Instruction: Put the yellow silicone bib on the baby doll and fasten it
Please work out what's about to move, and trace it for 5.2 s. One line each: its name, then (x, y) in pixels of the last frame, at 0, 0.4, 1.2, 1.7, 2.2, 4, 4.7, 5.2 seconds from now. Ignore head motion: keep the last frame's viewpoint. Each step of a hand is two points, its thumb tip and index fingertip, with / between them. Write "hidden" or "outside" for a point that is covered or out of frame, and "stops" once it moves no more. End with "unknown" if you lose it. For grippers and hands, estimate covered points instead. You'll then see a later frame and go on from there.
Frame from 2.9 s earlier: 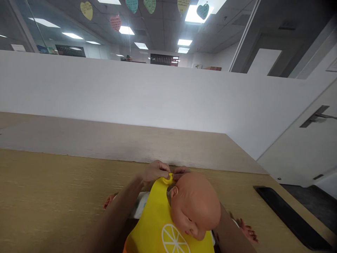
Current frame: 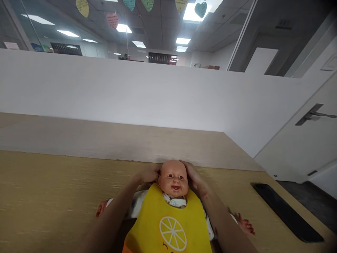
yellow silicone bib with orange pocket: (170, 229) (170, 229) (170, 230) (170, 234) (171, 244) hidden hidden hidden
right hand: (180, 161)/(176, 163) (179, 160)/(176, 164) (184, 156)/(181, 165) (183, 169)/(177, 169) (184, 176)/(178, 172) unknown

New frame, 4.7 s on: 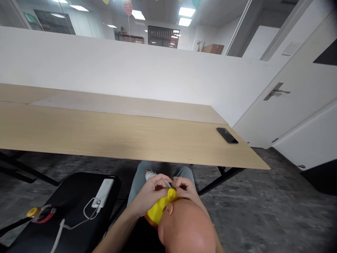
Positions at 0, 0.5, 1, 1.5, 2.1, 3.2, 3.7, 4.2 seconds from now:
yellow silicone bib with orange pocket: (158, 209) (157, 212) (157, 212) (157, 212) (156, 212) (155, 211) (147, 215) (151, 218)
left hand: (171, 191)/(172, 184) (170, 193)/(172, 189) (172, 194)/(170, 192) (171, 198)/(171, 202) (168, 198)/(171, 200) (163, 199)/(172, 200) (148, 205)/(161, 184) (163, 200)/(165, 200)
right hand: (176, 191)/(179, 193) (169, 199)/(172, 196) (170, 192)/(174, 196) (171, 188)/(176, 193) (174, 183)/(179, 189) (176, 179)/(179, 186) (176, 178)/(174, 186) (178, 177)/(181, 184)

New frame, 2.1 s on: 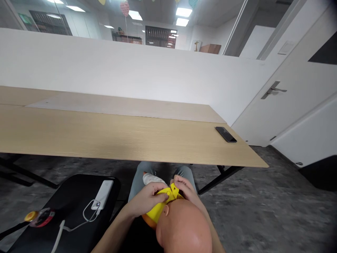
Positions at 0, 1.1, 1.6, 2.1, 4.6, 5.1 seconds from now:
baby doll in white printed outfit: (183, 227) (182, 226) (181, 224) (183, 224) hidden (170, 120)
yellow silicone bib with orange pocket: (156, 212) (155, 211) (147, 216) (151, 218) hidden (171, 142)
left hand: (168, 198)/(171, 200) (163, 199)/(172, 200) (148, 205)/(161, 184) (163, 200)/(165, 200) unknown
right hand: (174, 183)/(179, 189) (175, 179)/(178, 185) (176, 178)/(174, 186) (177, 176)/(180, 183) unknown

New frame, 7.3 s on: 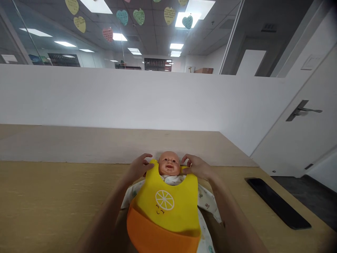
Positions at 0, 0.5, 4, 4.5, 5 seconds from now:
yellow silicone bib with orange pocket: (164, 211) (168, 202) (174, 209) stops
left hand: (155, 164)/(153, 158) (151, 168)/(146, 172) unknown
right hand: (184, 172)/(183, 165) (186, 156)/(185, 156) (183, 164)/(179, 157) (182, 160)/(178, 159) (179, 155)/(178, 158)

